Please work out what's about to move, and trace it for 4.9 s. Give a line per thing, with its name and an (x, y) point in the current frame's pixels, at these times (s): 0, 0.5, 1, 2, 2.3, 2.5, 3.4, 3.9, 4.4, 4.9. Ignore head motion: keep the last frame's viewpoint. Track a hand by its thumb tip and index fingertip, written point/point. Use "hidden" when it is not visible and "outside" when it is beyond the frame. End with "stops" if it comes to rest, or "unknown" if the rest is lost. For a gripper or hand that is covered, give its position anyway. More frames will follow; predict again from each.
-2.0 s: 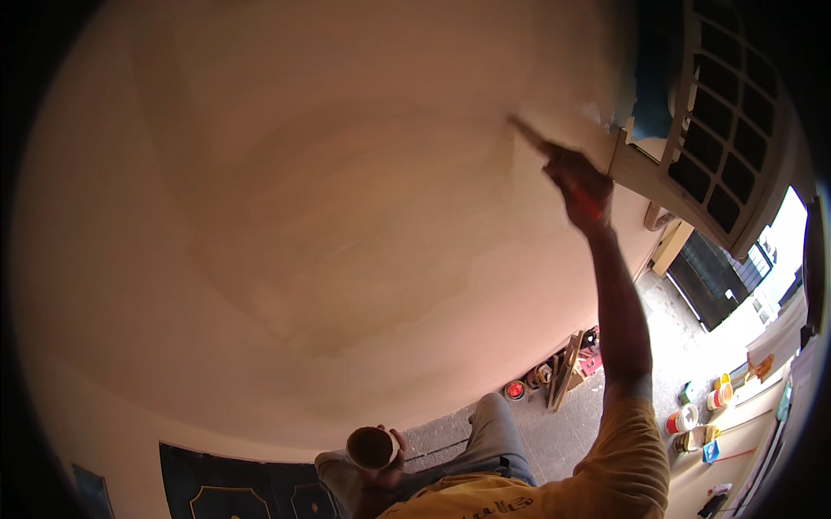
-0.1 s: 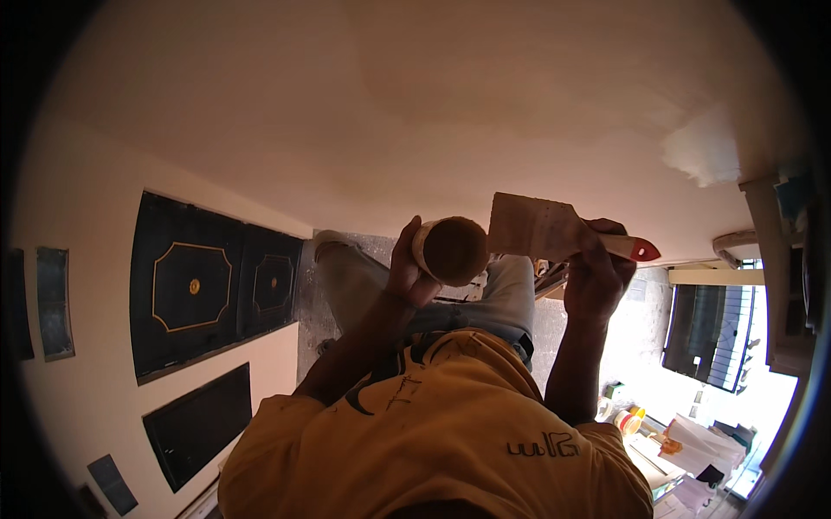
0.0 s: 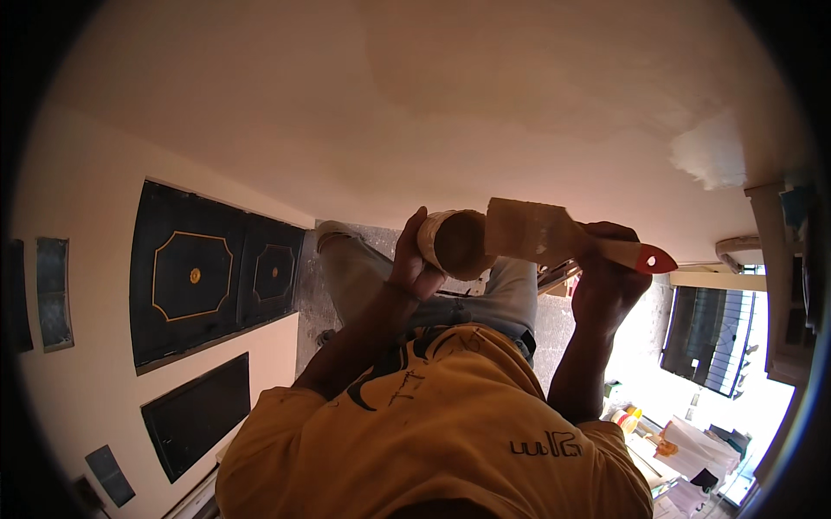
paintbrush with red-tipped handle: (574, 237) (494, 245) (513, 242) (516, 232) (534, 226) (535, 222) hidden hidden hidden (779, 124)
small paint cup: (456, 244) (456, 244) (456, 244) (450, 229) (448, 209) (454, 205) (439, 227) (431, 231) (439, 230) (427, 229)
right hand: (577, 242)/(590, 228) (482, 243)/(491, 235) (496, 241)/(509, 229) (510, 228)/(516, 224) (548, 226)/(545, 222) (552, 225)/(547, 219) unknown

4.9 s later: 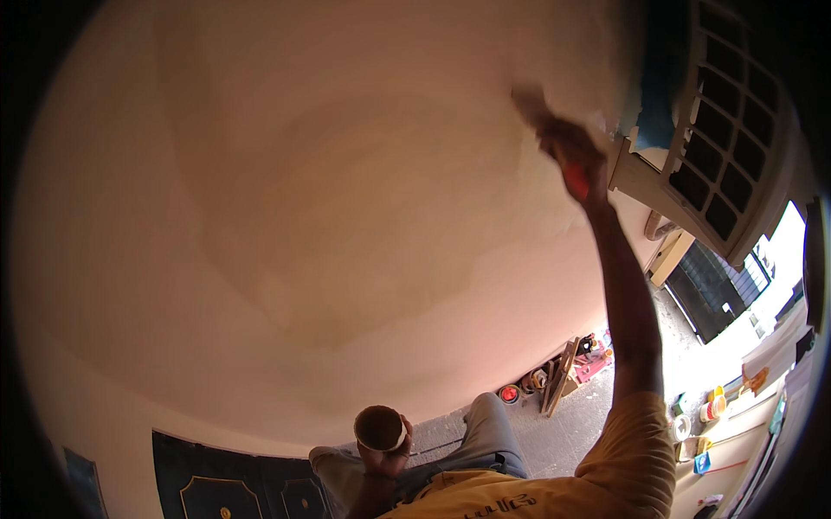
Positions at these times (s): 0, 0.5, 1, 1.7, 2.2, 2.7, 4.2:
paintbrush with red-tipped handle: (551, 135) (548, 162) (579, 103) (616, 18) (605, 69) (631, 95) outside
right hand: (568, 149)/(551, 126) (545, 171)/(542, 161) outside (645, 42)/(614, 19) (603, 80)/(600, 70) (659, 91)/(645, 81) (561, 4)/outside

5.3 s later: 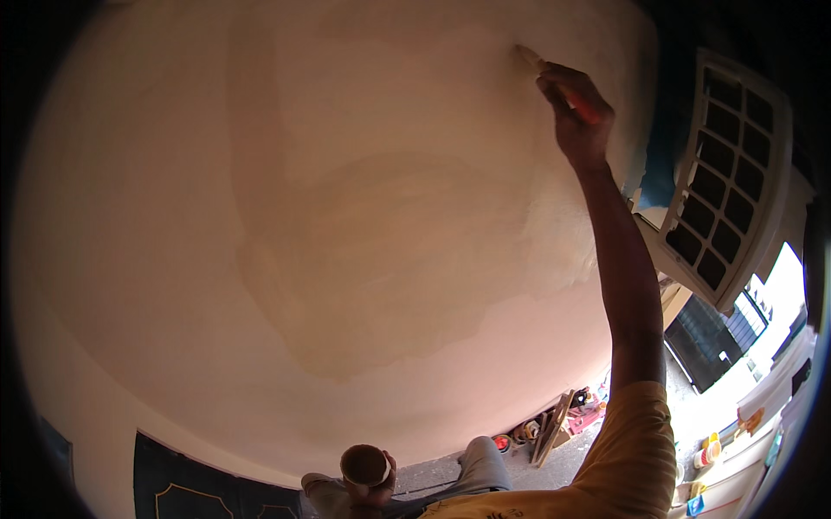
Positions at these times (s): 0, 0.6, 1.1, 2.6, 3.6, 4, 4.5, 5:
paintbrush with red-tipped handle: (551, 75) (540, 114) (581, 129) (571, 146) (576, 153) (531, 281) (493, 401) (491, 421)
left hand: (343, 459)/(363, 451) (350, 458)/(371, 450) (353, 458)/(375, 450) (355, 462)/(380, 453) unknown
right hand: (552, 76)/(556, 67) (541, 123)/(536, 115) (590, 131)/(585, 126) (564, 156)/(561, 147) (569, 167)/(567, 164) (529, 292)/(529, 290) (515, 397)/(506, 399) (510, 429)/(507, 425)

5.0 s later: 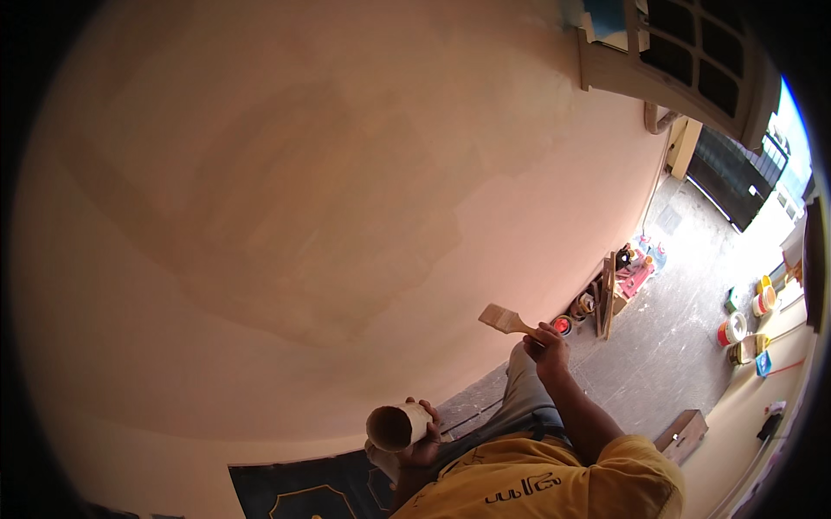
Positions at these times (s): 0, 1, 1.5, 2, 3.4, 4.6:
paintbrush with red-tipped handle: (519, 327) (481, 23) (525, 183) (496, 24) (544, 153) (510, 219)
right hand: (541, 331)/(538, 326) (485, 52)/(498, 58) (526, 187)/(534, 195) (515, 55)/(496, 31) (549, 161)/(551, 165) (510, 230)/(516, 232)

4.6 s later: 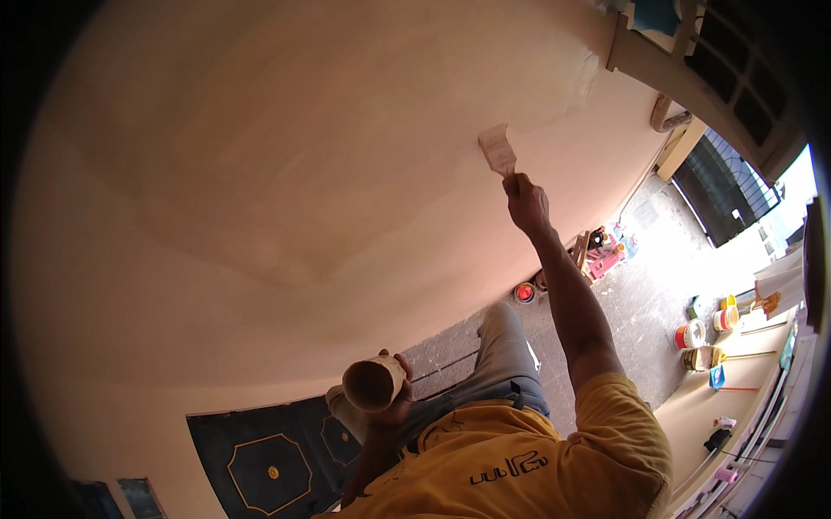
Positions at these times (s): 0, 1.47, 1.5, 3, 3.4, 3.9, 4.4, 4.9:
paintbrush with red-tipped handle: (508, 170) (508, 171) (509, 179) (514, 136) (504, 141) (520, 194) (547, 79) (530, 183)
right hand: (507, 181)/(511, 185) (504, 180)/(512, 182) (506, 185)/(513, 187) (515, 144)/(528, 154) (507, 153)/(514, 158) (520, 191)/(530, 194) (549, 96)/(548, 101) (526, 188)/(536, 193)

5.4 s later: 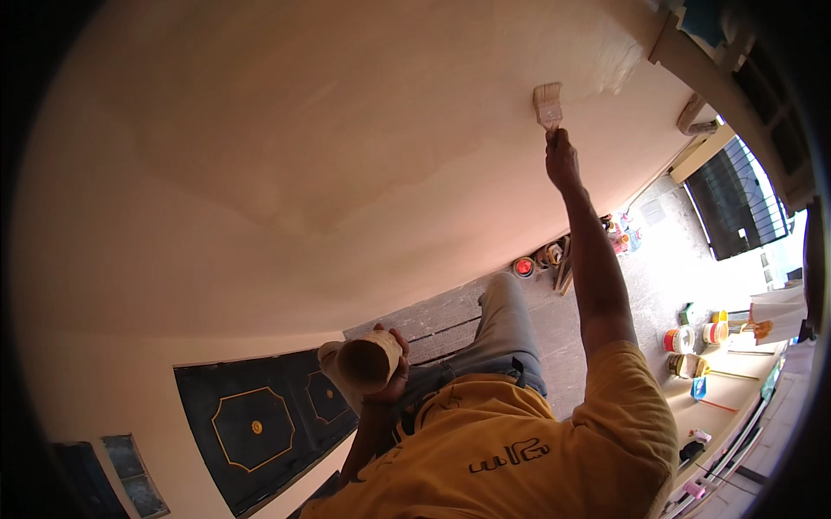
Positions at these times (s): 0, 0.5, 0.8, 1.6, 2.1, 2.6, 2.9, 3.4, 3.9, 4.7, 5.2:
paintbrush with red-tipped handle: (552, 125) (551, 180) (555, 119) (543, 134) (553, 135) (524, 173) (503, 164) (519, 190) (504, 190) (481, 203) (455, 275)
small paint cup: (367, 363) (362, 362) (362, 364) (362, 360) (363, 366) (369, 364) (368, 370) (368, 365) (370, 360) (382, 353) (388, 343)
left hand: (349, 349)/(376, 327) (347, 347)/(377, 323) (347, 349)/(376, 326) (345, 350)/(375, 325) (347, 354)/(376, 327) (348, 353)/(378, 329) (348, 357)/(377, 330) (347, 355)/(378, 329) (351, 352)/(376, 330) (364, 338)/(382, 327) (362, 333)/(378, 322)
right hand: (550, 131)/(554, 135) (546, 184)/(552, 195) (558, 134)/(557, 131) (534, 141)/(543, 147) (542, 146)/(551, 147) (518, 182)/(523, 183) (497, 172)/(505, 174) (517, 195)/(522, 197) (505, 199)/(511, 198) (494, 203)/(501, 197) (456, 285)/(446, 274)

